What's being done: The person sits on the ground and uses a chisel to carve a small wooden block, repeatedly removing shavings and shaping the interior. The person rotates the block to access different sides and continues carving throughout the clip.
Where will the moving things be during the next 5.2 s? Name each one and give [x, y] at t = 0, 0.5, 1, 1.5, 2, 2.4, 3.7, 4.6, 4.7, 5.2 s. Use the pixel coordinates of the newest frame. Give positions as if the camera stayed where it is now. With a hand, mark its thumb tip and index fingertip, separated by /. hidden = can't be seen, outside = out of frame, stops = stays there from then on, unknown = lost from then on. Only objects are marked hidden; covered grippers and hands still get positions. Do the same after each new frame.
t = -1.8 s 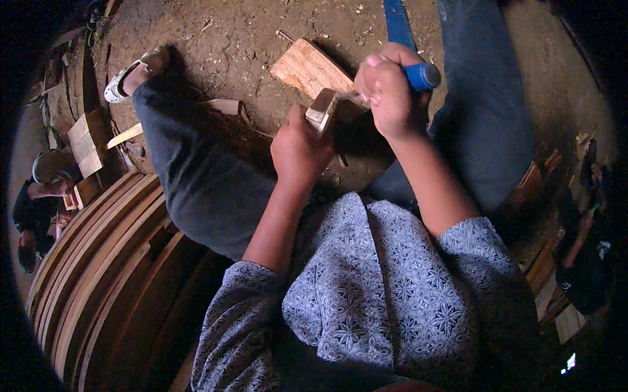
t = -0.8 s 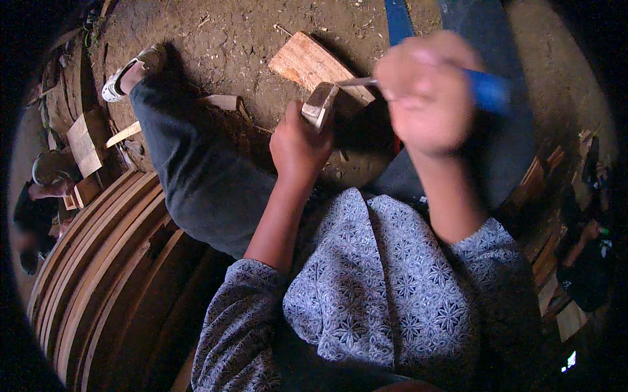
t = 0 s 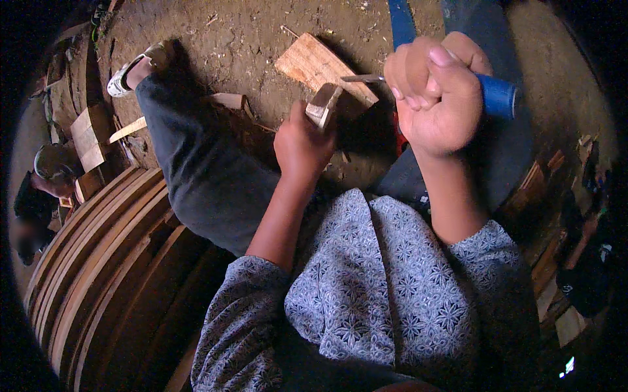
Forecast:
blue-handled chisel: [483, 95] [465, 76] [403, 72] [383, 68] [411, 58] [418, 62] [407, 54] [404, 61] [453, 69] [473, 69]
right hand: [400, 51]/[403, 72] [411, 40]/[424, 73] [370, 51]/[382, 72] [350, 55]/[360, 75] [367, 41]/[386, 62] [371, 44]/[388, 66] [367, 36]/[384, 61] [366, 41]/[373, 62] [381, 38]/[393, 65] [400, 28]/[412, 61]

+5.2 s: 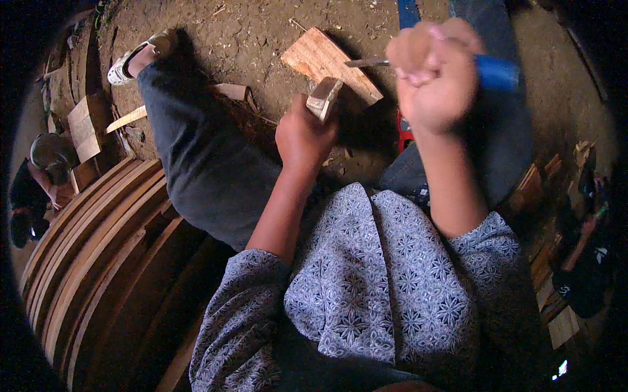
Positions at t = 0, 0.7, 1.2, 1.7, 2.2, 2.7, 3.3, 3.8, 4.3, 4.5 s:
blue-handled chisel: [479, 72] [422, 53] [456, 67] [437, 62] [385, 57] [389, 55] [439, 52] [442, 58] [444, 57] [387, 58]
right hand: [412, 29]/[421, 60] [384, 35]/[397, 54] [395, 36]/[408, 63] [373, 38]/[387, 61] [351, 45]/[367, 62] [355, 44]/[367, 62] [379, 30]/[390, 49] [381, 36]/[397, 60] [380, 38]/[394, 61] [353, 47]/[364, 63]

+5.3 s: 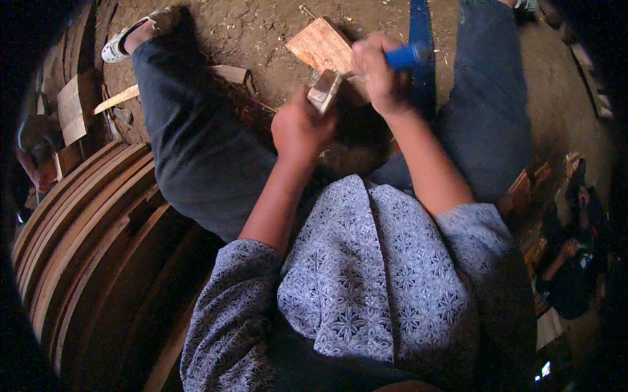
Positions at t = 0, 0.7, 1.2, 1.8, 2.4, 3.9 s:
blue-handled chisel: [392, 60] [448, 70] [429, 65] [382, 62] [446, 67] [484, 90]
small wooden box: [325, 90] [323, 90] [325, 91] [325, 91] [323, 92] [335, 108]
left hand: [330, 109]/[312, 100] [330, 107]/[309, 99] [330, 114]/[310, 98] [330, 106]/[311, 100] [329, 110]/[309, 100] [338, 135]/[318, 124]
right hand: [363, 42]/[376, 63] [380, 42]/[388, 63] [369, 46]/[383, 66] [352, 50]/[356, 65] [391, 37]/[402, 61] [502, 63]/[471, 80]

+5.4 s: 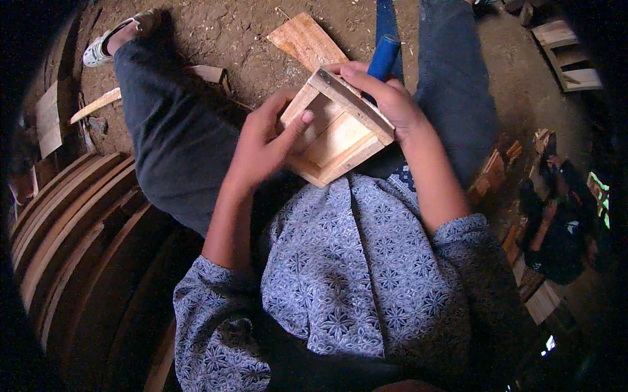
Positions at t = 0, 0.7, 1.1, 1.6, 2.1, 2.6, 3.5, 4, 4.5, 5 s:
blue-handled chisel: [380, 67] [450, 58] [442, 56] [445, 63] [415, 22] [428, 43] [423, 17] [355, 20] [409, 5] [385, 32]
small wooden box: [334, 129] [336, 137] [335, 135] [319, 100] [294, 88] [305, 87] [294, 83] [290, 80] [287, 82] [280, 83]
left hand: [312, 115]/[303, 100] [307, 124]/[308, 123] [306, 126]/[304, 119] [300, 117]/[282, 97] [273, 96]/[257, 86] [284, 98]/[274, 92] [271, 99]/[265, 87] [274, 90]/[262, 80] [274, 97]/[258, 87] [278, 97]/[252, 87]
right hand: [349, 70]/[334, 69] [470, 38]/[450, 27] [467, 38]/[452, 23] [464, 40]/[455, 32] outside/[428, 3] outside/[420, 22] outside outside/[337, 17] outside/[379, 6] outside/[382, 1]

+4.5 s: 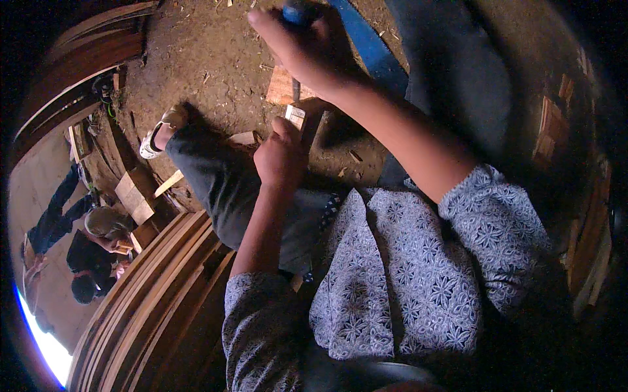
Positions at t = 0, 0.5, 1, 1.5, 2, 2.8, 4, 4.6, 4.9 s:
blue-handled chisel: [295, 24] [282, 76] [265, 35] [286, 73] [299, 38] [307, 24] [294, 26] [278, 50] [278, 75]
right hand: [251, 16]/[278, 47] [229, 13]/[265, 51] [225, 45]/[257, 58] [253, 55]/[277, 70] [250, 29]/[282, 63] [272, 27]/[294, 58] [257, 24]/[285, 51] [240, 44]/[273, 58] [233, 16]/[271, 51]

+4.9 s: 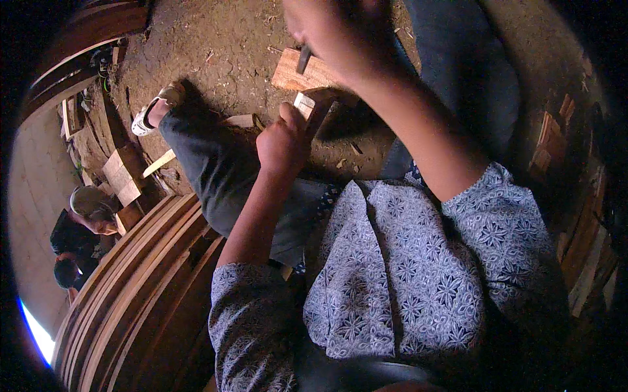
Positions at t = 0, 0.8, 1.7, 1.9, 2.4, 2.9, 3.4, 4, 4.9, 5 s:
blue-handled chisel: [306, 54] [301, 66] [327, 51] [344, 46] [343, 47] [354, 28] outside [339, 36] [331, 18] [333, 27]
small wooden box: [311, 108] [312, 107] [313, 114] [309, 113] [310, 106] [315, 90] [319, 81] stops
left hand: [306, 120]/[287, 116] [310, 119]/[290, 118] [313, 127]/[288, 123] [303, 122]/[285, 108] [299, 116]/[286, 113] [291, 94]/[286, 93] [297, 91]/[288, 89] stops
right hand: outside/[301, 29] [265, 27]/[289, 44] outside/[334, 20] outside/[358, 16] outside/[354, 14] outside/[353, 10] outside/[305, 13] outside/[331, 9] outside outside/[327, 1]

